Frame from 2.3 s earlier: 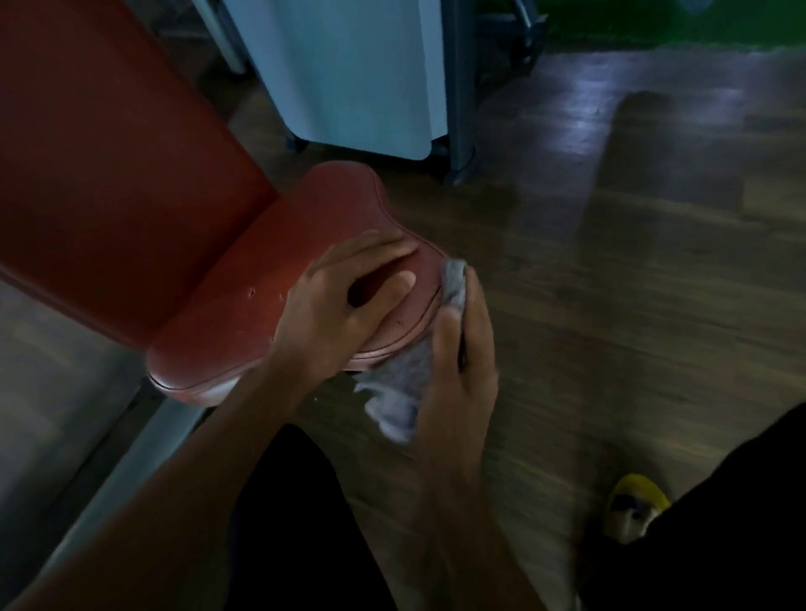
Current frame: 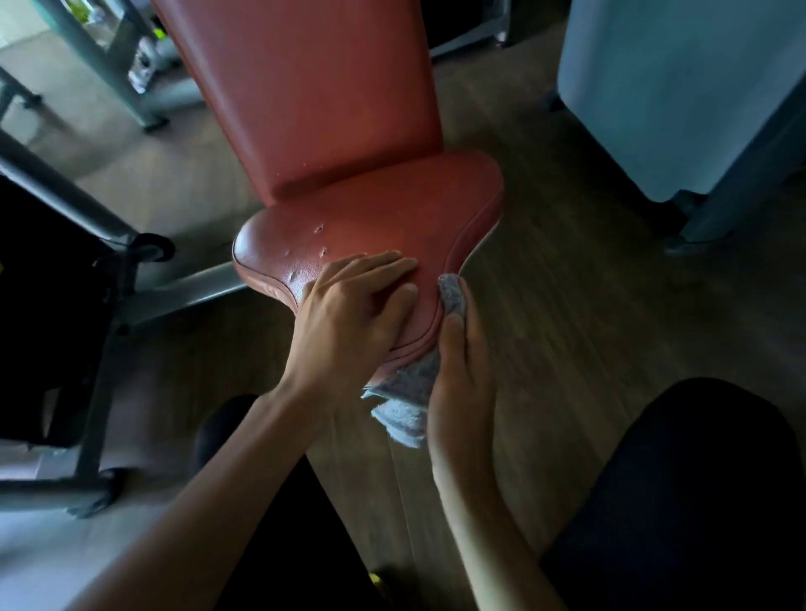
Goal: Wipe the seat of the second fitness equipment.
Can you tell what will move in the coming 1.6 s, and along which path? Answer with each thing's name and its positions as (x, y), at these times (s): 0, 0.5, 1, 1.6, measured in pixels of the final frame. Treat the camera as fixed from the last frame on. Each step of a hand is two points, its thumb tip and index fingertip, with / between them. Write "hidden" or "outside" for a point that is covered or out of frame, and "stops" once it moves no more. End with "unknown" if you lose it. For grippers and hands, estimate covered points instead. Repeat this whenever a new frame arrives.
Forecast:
gray cleaning cloth: hidden (413, 365) (413, 377) (432, 317)

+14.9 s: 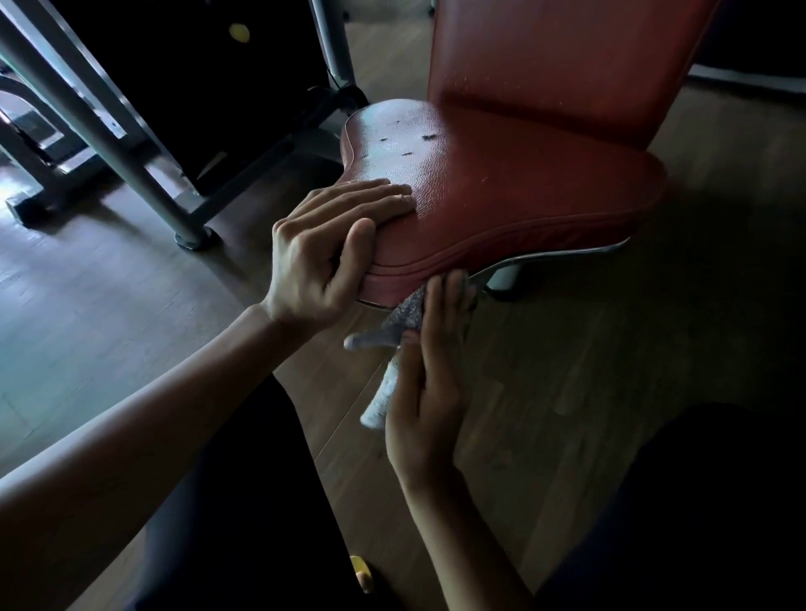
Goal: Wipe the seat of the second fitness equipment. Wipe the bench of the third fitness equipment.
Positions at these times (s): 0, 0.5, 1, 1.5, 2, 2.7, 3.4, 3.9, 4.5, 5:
gray cleaning cloth: hidden hidden (441, 275) (538, 230) (502, 159) (526, 156) (544, 179) (465, 103) hidden hidden

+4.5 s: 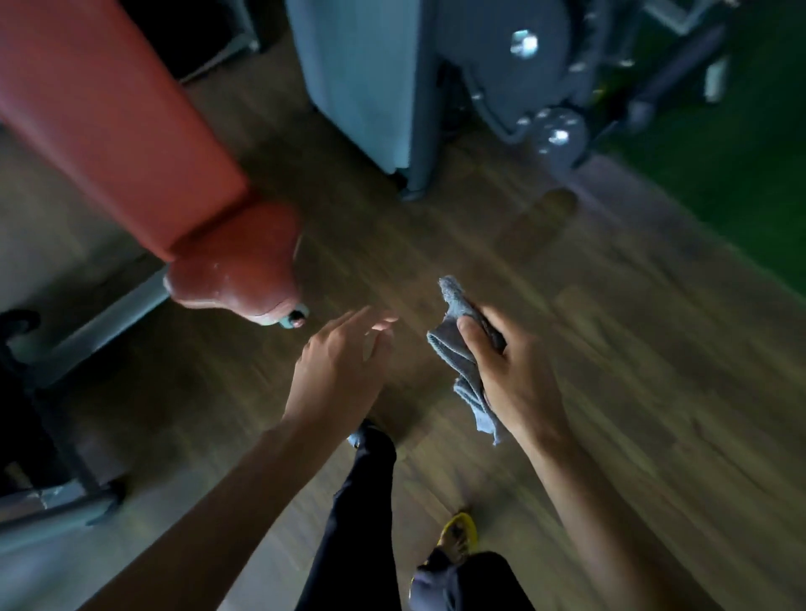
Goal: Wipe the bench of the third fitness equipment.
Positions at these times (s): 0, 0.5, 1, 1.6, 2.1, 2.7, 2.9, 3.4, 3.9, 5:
gray cleaning cloth: (463, 353) outside outside outside outside outside outside outside outside outside
left hand: (386, 329)/(400, 314) outside outside outside outside outside outside outside outside outside
right hand: (466, 316)/(455, 324) outside outside outside outside outside outside outside outside outside

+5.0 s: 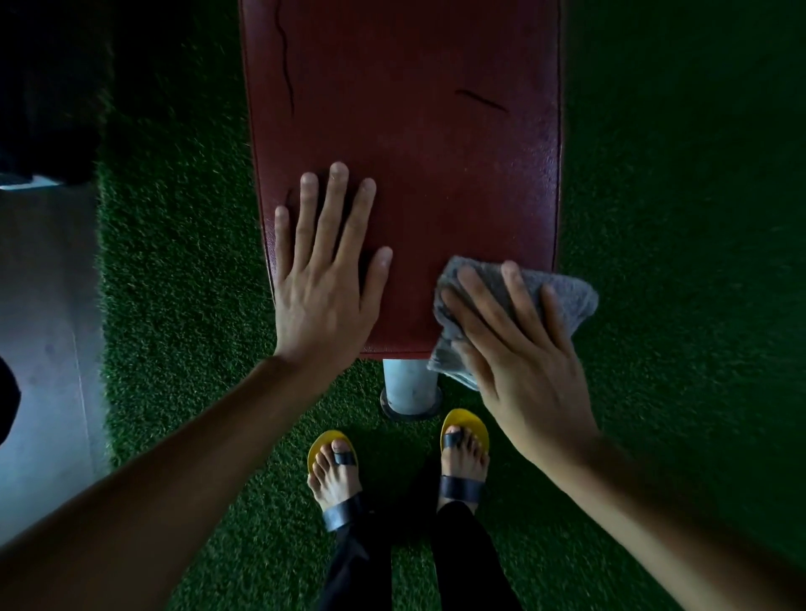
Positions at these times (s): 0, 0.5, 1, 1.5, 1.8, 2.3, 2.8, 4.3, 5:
gray cleaning cloth: (504, 315) (495, 283) (489, 282) (499, 300) (474, 269) (432, 240) (386, 265) (420, 195) (452, 213)
left hand: (380, 243)/(356, 180) (379, 243)/(355, 180) (358, 233)/(344, 174) (347, 224)/(333, 167) (334, 225)/(319, 168) (320, 208)/(308, 154) (403, 238)/(322, 203) (397, 151)/(318, 205) (426, 169)/(369, 246)
right hand: (460, 335)/(456, 285) (441, 279)/(442, 227) (418, 280)/(420, 226) (443, 315)/(428, 262) (403, 272)/(393, 218) (381, 221)/(383, 166) (469, 146)/(493, 84) (418, 57)/(376, 45) (425, 60)/(373, 49)

